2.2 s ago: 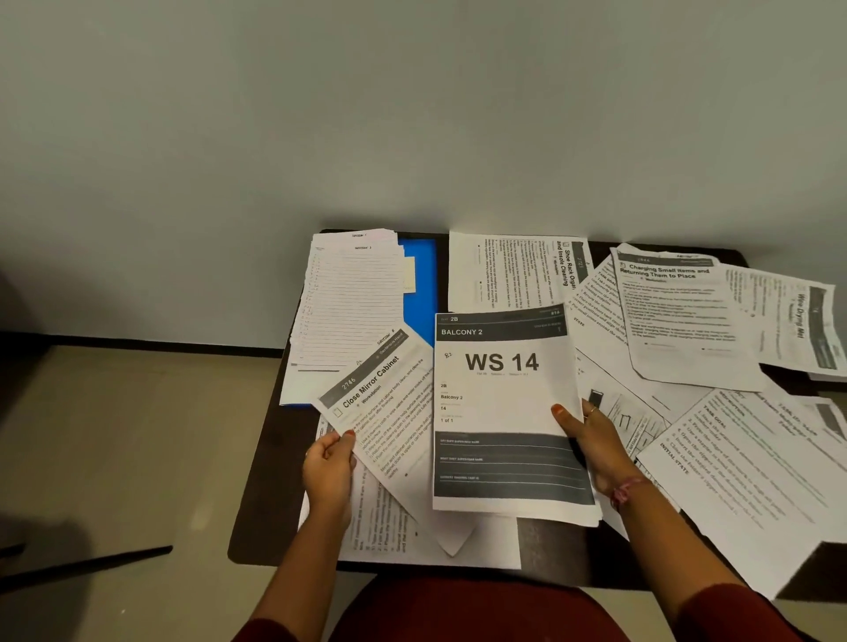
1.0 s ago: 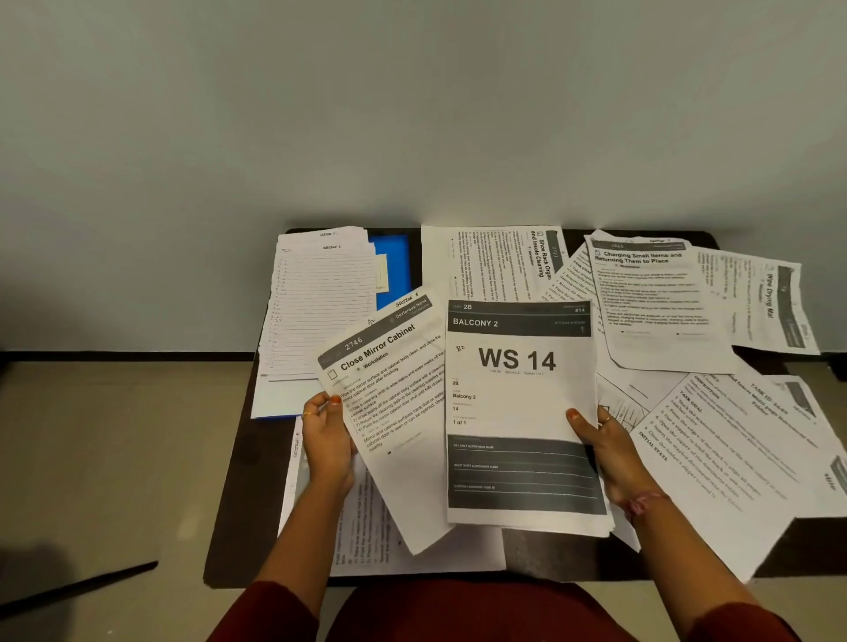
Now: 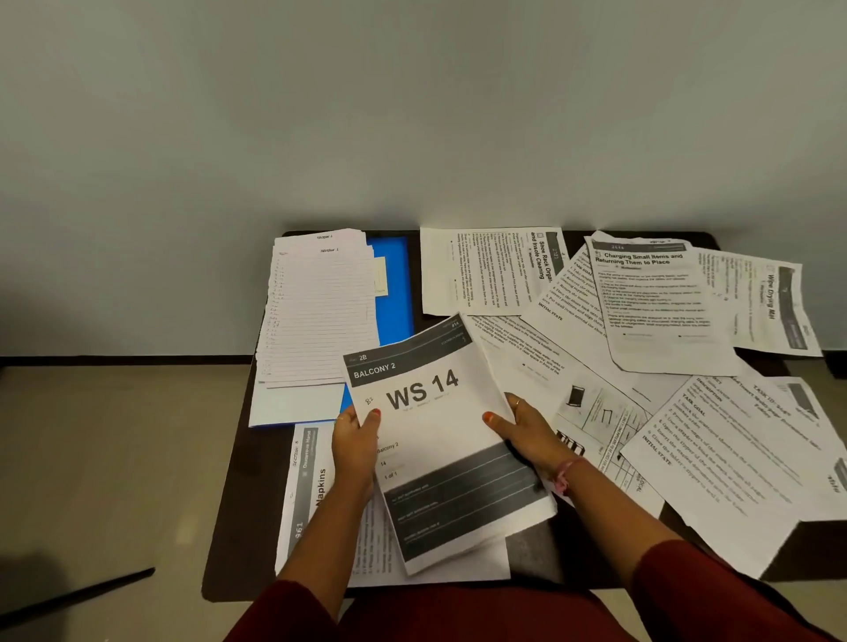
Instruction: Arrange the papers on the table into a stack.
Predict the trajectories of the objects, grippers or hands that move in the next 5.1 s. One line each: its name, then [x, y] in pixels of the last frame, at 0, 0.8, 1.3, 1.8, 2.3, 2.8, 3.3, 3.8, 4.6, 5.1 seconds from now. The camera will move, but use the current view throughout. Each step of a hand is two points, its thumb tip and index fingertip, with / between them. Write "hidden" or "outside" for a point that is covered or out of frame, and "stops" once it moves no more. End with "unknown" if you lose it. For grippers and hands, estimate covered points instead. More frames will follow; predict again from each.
paper stack with WS 14 cover: [446, 441] [440, 425] [438, 446] [444, 449] [449, 438] [468, 450] [467, 444] [462, 451] stops
left hand: [376, 410]/[370, 404] [370, 407]/[366, 398] [368, 433]/[366, 422] [366, 445]/[369, 431] [369, 432]/[369, 426] [348, 421]/[347, 419] [348, 422]/[348, 420] [351, 426]/[349, 422] [352, 433]/[355, 426] [367, 440]/[372, 430]
right hand: [484, 410]/[484, 396] [495, 395]/[493, 380] [490, 414]/[484, 401] [495, 419]/[490, 406] [505, 426]/[499, 412] [521, 432]/[514, 426] [517, 429]/[510, 416] [506, 432]/[501, 417] stops

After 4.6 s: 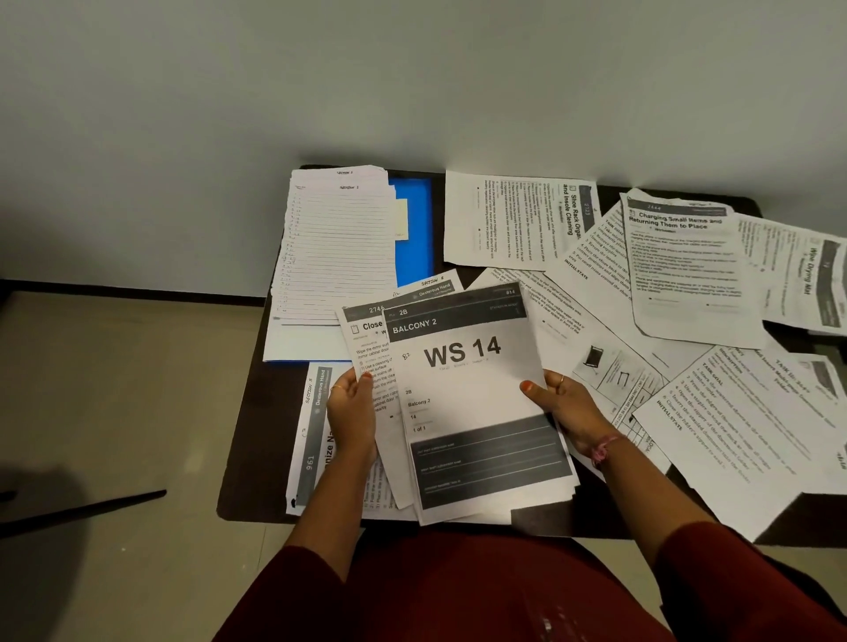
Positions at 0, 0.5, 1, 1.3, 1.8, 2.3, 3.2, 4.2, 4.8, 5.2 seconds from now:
paper stack with WS 14 cover: [476, 401] [474, 398] [457, 404] [451, 398] [497, 391] [562, 390] [674, 379] [698, 370] [709, 405] [696, 402]
sheet with rack assembly diagrams: [611, 392] [611, 392] [611, 392] [611, 392] [611, 392] [611, 392] [611, 392] [611, 392] [584, 416] [579, 423]
left hand: [367, 376]/[371, 369] [382, 383]/[387, 374] [389, 381]/[386, 370] [380, 375]/[378, 365] [438, 353]/[429, 344] [508, 348]/[496, 333] [632, 337]/[607, 319] [617, 421]/[612, 393] [615, 492]/[607, 435] [570, 432]/[521, 389]
right hand: [523, 383]/[519, 372] [521, 385]/[515, 371] [501, 381]/[499, 372] [499, 368]/[503, 353] [542, 371]/[547, 347] [613, 371]/[622, 339] [731, 361]/[721, 350] [755, 395]/[747, 388] [748, 440]/[745, 437] [730, 436]/[728, 431]

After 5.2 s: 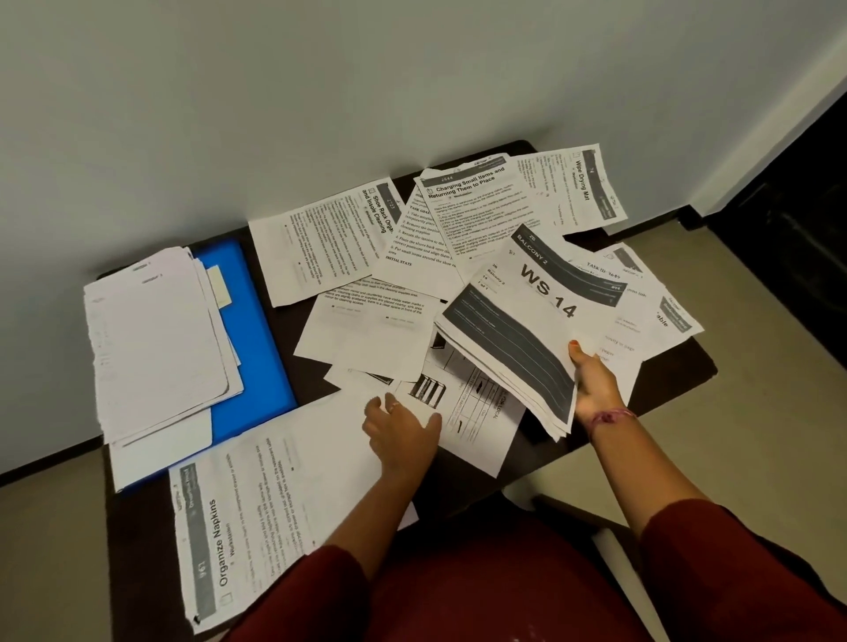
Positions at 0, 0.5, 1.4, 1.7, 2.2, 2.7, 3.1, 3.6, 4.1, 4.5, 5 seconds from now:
paper stack with WS 14 cover: [532, 330] [533, 330] [523, 339] [522, 339] [518, 343] [512, 344] [502, 321] [480, 306] [467, 310] [430, 343] [389, 386]
sheet with rack assembly diagrams: [442, 397] [458, 395] [468, 402] [454, 396] [415, 403] [338, 440] [275, 459] [292, 433] [374, 395] [346, 402] hidden
left hand: [436, 410]/[384, 392] [460, 409]/[408, 396] [463, 388]/[383, 392] [439, 389]/[390, 393] [394, 412]/[383, 396] [281, 440]/[281, 427] [209, 456]/[212, 444] [227, 435]/[232, 418] [328, 388]/[328, 376] [327, 383]/[333, 383] [337, 388]/[330, 384]
right hand: [563, 345]/[567, 341] [562, 347]/[561, 345] [556, 350]/[556, 347] [556, 351]/[555, 346] [554, 353]/[562, 349] [548, 349]/[555, 347] [539, 330]/[546, 326] [515, 312]/[519, 305] [505, 311]/[497, 313] [467, 328]/[462, 323] [409, 340]/[416, 328]

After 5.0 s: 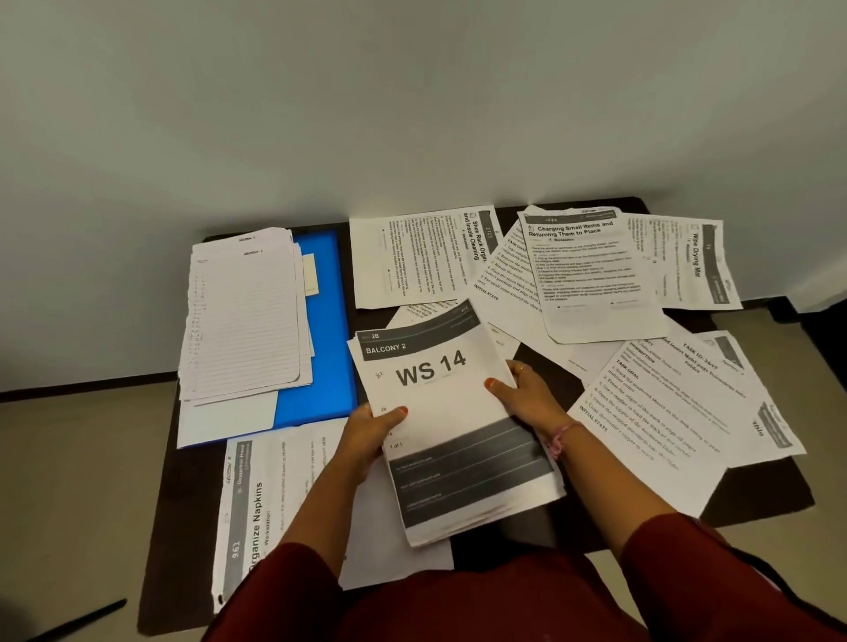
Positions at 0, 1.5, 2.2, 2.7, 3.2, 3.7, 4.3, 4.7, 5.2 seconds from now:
paper stack with WS 14 cover: [454, 420] [532, 297] [517, 340] [510, 336] [486, 326] [446, 294] [291, 298] [255, 312] [257, 315]
left hand: [403, 407]/[396, 401] [485, 329]/[459, 311] [496, 365]/[458, 348] [494, 378]/[464, 365] [484, 392]/[451, 379] [436, 366]/[407, 353] [219, 356]/[218, 346] [188, 355]/[182, 343] [183, 373]/[177, 360]
right hand: [486, 379]/[493, 367] [576, 317]/[594, 288] [597, 335]/[607, 306] [596, 333]/[594, 308] [566, 367]/[556, 353] [536, 346]/[525, 343] [363, 355]/[348, 340] [314, 355]/[303, 343] [337, 356]/[346, 343]

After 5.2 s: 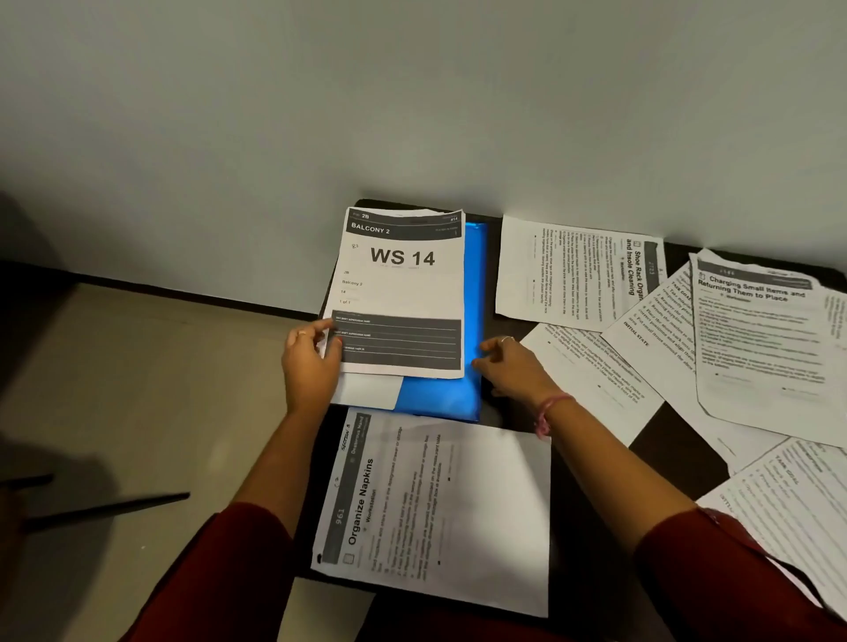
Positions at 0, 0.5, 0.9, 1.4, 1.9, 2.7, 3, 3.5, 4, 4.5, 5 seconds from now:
Organize Napkins sheet: [437, 504] [437, 504] [445, 512] [553, 492] [609, 440] [620, 435] [608, 427] stops
Task ID instruction sheet: [794, 523] [794, 523] [794, 523] [794, 523] [794, 523] [816, 544] outside outside outside stops
Wipe Drying Mat sheet: [835, 328] [835, 328] [835, 328] [835, 328] [835, 328] [835, 328] [835, 328] [835, 328] [843, 354] outside outside
left hand: [334, 335]/[328, 320] [375, 460]/[334, 433] [394, 476]/[340, 437] [472, 460]/[405, 426] [614, 470]/[563, 413] [673, 466]/[620, 413] [764, 508]/[694, 438] [791, 524]/[739, 444] [772, 470]/[740, 407] [768, 468]/[730, 411] [831, 416]/[786, 371]
right hand: [476, 360]/[482, 348] [488, 469]/[501, 415] [493, 473]/[503, 430] [628, 457]/[620, 451] [691, 479]/[682, 462] [784, 492]/[814, 473] [803, 500]/[814, 470] outside outside outside outside

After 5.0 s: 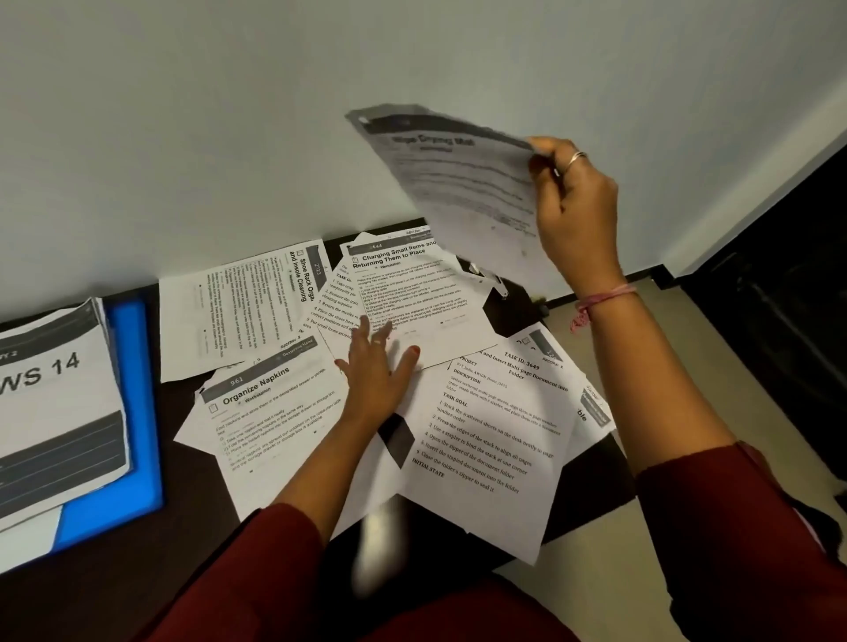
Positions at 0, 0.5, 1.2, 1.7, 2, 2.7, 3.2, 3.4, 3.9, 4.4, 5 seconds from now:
Task ID instruction sheet: [491, 445] [491, 445] [491, 445] [491, 445] [491, 445] [532, 431] [509, 427] [471, 457] stops
Wipe Drying Mat sheet: [470, 205] [424, 329] [423, 440] [428, 439] [428, 437] [426, 434] [395, 421] [373, 435] [338, 431] [285, 442] [280, 500]
Organize Network Cable Coils sheet: [577, 400] [577, 400] [577, 400] [577, 400] [570, 390] [568, 345] [527, 323] [521, 343] [464, 242] [372, 380] [350, 457]
left hand: [415, 345]/[389, 320] [336, 320]/[335, 316] [370, 432]/[377, 429] [372, 430]/[378, 427] [372, 429]/[377, 429] [369, 431]/[375, 424] [333, 431]/[338, 415] [310, 444]/[317, 427] [268, 448]/[275, 430] [195, 458]/[209, 441] [191, 498]/[208, 492]
right hand: [543, 161]/[527, 143] [497, 246]/[483, 234] [539, 409]/[561, 386] [512, 432]/[549, 412] [566, 416]/[609, 410] [596, 365]/[599, 361] [576, 292]/[571, 279] [567, 289]/[563, 278] [525, 183]/[526, 163] [414, 262]/[406, 267] [356, 405]/[344, 408]

